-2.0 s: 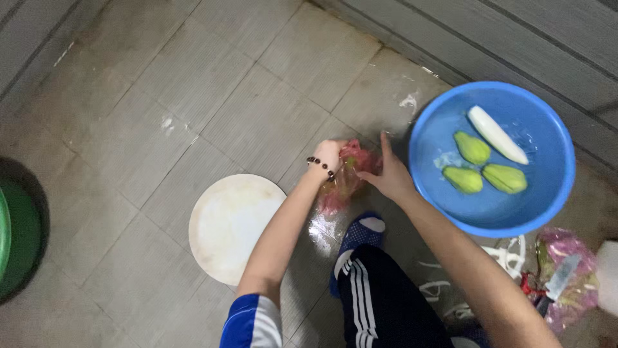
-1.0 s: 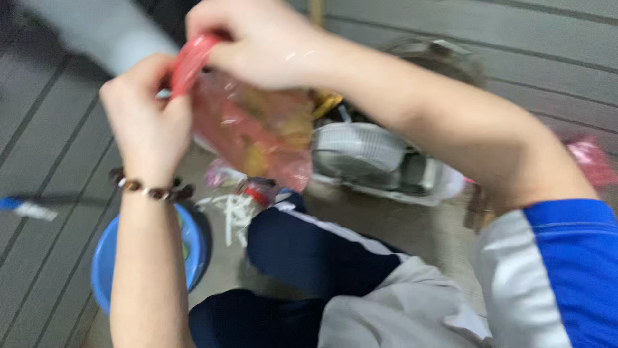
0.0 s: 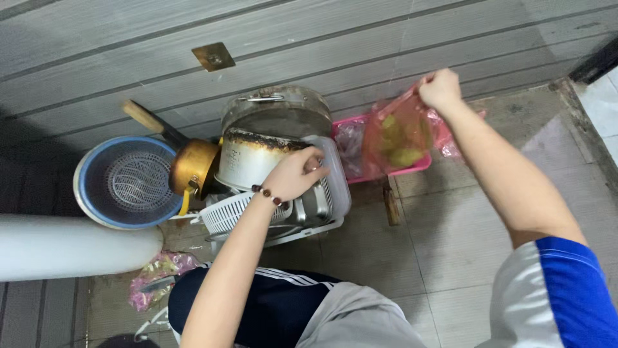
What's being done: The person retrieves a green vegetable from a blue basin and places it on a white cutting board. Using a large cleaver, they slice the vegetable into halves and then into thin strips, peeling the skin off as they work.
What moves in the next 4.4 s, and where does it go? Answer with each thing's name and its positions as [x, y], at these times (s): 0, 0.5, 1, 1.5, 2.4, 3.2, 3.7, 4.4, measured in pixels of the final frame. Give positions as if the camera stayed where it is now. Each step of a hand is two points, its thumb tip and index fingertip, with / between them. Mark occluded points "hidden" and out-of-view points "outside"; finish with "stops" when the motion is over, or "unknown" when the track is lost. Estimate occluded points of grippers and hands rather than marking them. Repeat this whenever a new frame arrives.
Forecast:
red plastic bag of vegetables: [398, 133] [380, 117] [397, 149] stops
small black-handled knife: [159, 284] [159, 284] [159, 284] [159, 284] [159, 284] [216, 235] [232, 228] [211, 247]
left hand: [325, 171]/[321, 156] [300, 165]/[294, 153] [189, 147]/[183, 150] outside outside outside outside outside
right hand: [419, 83]/[416, 88] [386, 93]/[390, 90] [225, 87]/[224, 93] [140, 262]/[144, 259] [97, 314]/[96, 307] [237, 238]/[230, 230] [251, 234]/[239, 214] [230, 252]/[229, 243]

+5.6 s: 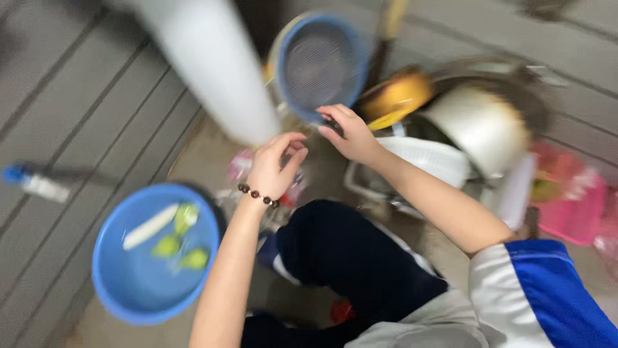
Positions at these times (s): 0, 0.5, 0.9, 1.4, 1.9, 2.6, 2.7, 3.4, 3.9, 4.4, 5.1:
red plastic bag of vegetables: [552, 176] [552, 176] [552, 176] [536, 153] [495, 153] hidden hidden hidden hidden hidden hidden
large wooden-handled cleaver: hidden [548, 217] [548, 217] [547, 197] [598, 108] [345, 51] [315, 86] [234, 169] [225, 163] [219, 172] [181, 237]
green chayote: [194, 259] [194, 259] [194, 259] [194, 259] [194, 259] [194, 259] [194, 259] [269, 218] [241, 209] [210, 221] outside
small crumpled whitish bag: [583, 182] outside outside outside outside hidden hidden hidden hidden hidden hidden
left hand: [302, 152]/[301, 137] [523, 181]/[528, 168] [523, 212]/[524, 200] [520, 172]/[515, 162] [504, 135]/[503, 124] [291, 93]/[280, 88] [262, 133]/[251, 130] [276, 217]/[256, 223] [239, 209]/[228, 208] [203, 222]/[201, 213] outside
right hand: [324, 129]/[323, 111] [616, 165]/[617, 166] [518, 214]/[509, 216] [524, 210]/[523, 214] outside [388, 41]/[389, 15] [353, 70]/[350, 47] [295, 167]/[294, 164] [293, 167]/[291, 167] [283, 184]/[277, 180] [223, 217]/[226, 217]

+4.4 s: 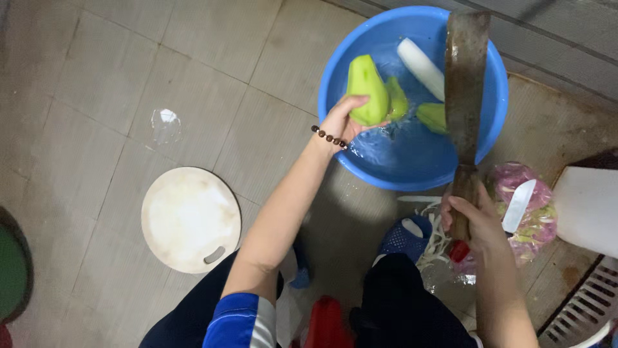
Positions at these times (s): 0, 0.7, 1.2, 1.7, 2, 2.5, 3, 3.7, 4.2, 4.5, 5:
large wooden-handled cleaver: [465, 111] [333, 117] [234, 140] [216, 174] [189, 204] [153, 230] [162, 240] [197, 229] [171, 234] stops
green chayote: [367, 90] [171, 146] [58, 191] [192, 225] [199, 219] [199, 224] [205, 253] [198, 233] [207, 221] stops
left hand: [364, 97]/[377, 83] [164, 135]/[182, 139] [50, 186]/[80, 189] [198, 227]/[187, 234] [205, 219]/[192, 227] [202, 228]/[196, 234] [170, 251]/[162, 250] [218, 226]/[195, 221] [221, 223]/[201, 223] [221, 224]/[200, 222] [220, 221]/[202, 218]
right hand: [450, 198]/[455, 182] [380, 145]/[381, 145] [307, 148]/[312, 150] [271, 174]/[277, 173] [254, 205]/[255, 199] [227, 219]/[231, 208] [219, 225]/[229, 212] [249, 227]/[250, 216] [241, 238]/[243, 225] stops

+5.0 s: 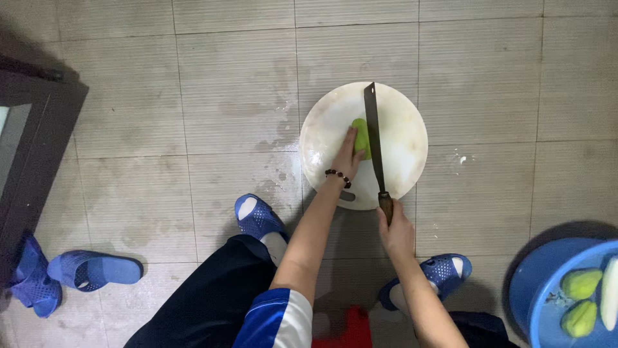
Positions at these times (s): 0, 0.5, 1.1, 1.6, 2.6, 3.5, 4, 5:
large wooden-handled cleaver: [376, 145] [369, 147] [369, 148] [366, 158] [368, 156] [362, 156] [379, 149] [357, 156]
green chayote: [361, 138] [363, 138] [364, 138] [366, 138] [348, 144] [352, 145] stops
left hand: [361, 150]/[354, 126] [361, 150]/[354, 127] [360, 151]/[355, 128] [358, 154]/[355, 131] [336, 149]/[338, 144] [347, 155]/[344, 148] [352, 154]/[344, 142] [347, 149]/[343, 142]
right hand: [379, 209]/[391, 198] [373, 209]/[386, 203] [366, 207]/[378, 205] [362, 219]/[374, 214] [368, 217]/[377, 212] [365, 217]/[375, 213] [374, 214]/[384, 207] [364, 213]/[378, 208]

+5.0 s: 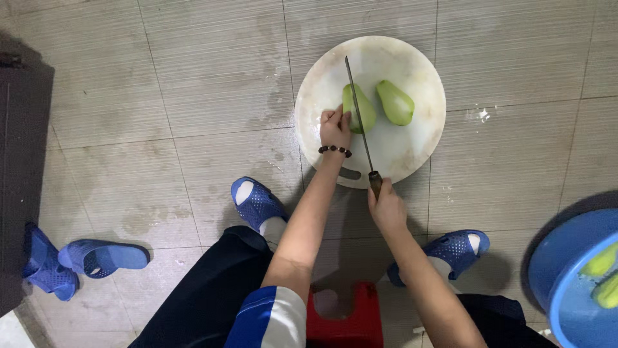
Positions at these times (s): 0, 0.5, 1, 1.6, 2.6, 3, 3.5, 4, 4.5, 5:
large wooden-handled cleaver: [359, 121] [364, 113] [381, 116] [375, 115] outside hidden outside outside outside outside
green chayote: [358, 108] [347, 113] [348, 110] [337, 114] [462, 267] [425, 281] [489, 216] [525, 286] outside outside
left hand: [347, 113]/[342, 105] [341, 124]/[337, 111] [355, 123]/[336, 110] [346, 120]/[337, 113] [409, 265]/[511, 245] [399, 279]/[484, 270] [462, 194]/[553, 205] [509, 284]/[604, 276] outside outside
right hand: [369, 186]/[385, 179] [378, 181]/[388, 173] [379, 191]/[389, 183] [376, 188]/[386, 181] outside outside outside outside outside outside

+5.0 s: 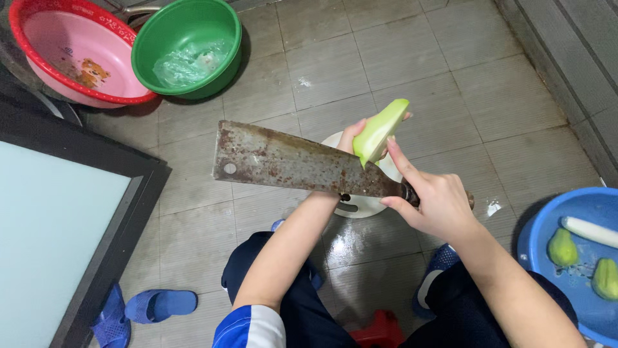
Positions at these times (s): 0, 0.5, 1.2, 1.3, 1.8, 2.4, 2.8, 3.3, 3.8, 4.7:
large wooden-handled cleaver: [314, 166] [313, 162] [311, 144] [311, 141] [312, 132] [319, 159] [317, 149] [318, 141] [323, 127] [416, 96]
green chayote: [380, 130] [378, 134] [378, 134] [377, 132] [374, 134] [370, 132] [374, 137] [371, 140] [365, 161] [339, 131]
thin chayote strip: hidden hidden hidden hidden hidden hidden hidden hidden [378, 165] [437, 116]
left hand: [364, 120]/[396, 110] [360, 125]/[396, 115] [361, 129]/[387, 112] [361, 127]/[388, 111] [365, 125]/[394, 120] [357, 121]/[391, 119] [366, 132]/[387, 121] [360, 144]/[375, 133] [347, 153]/[363, 151] [324, 116]/[358, 122]
right hand: [381, 203]/[392, 140] [379, 199]/[383, 145] [377, 191]/[384, 144] [377, 190]/[383, 145] [380, 187]/[384, 144] [387, 192]/[400, 137] [385, 186]/[395, 138] [383, 181]/[387, 142] [386, 176]/[395, 130] [423, 131]/[418, 131]

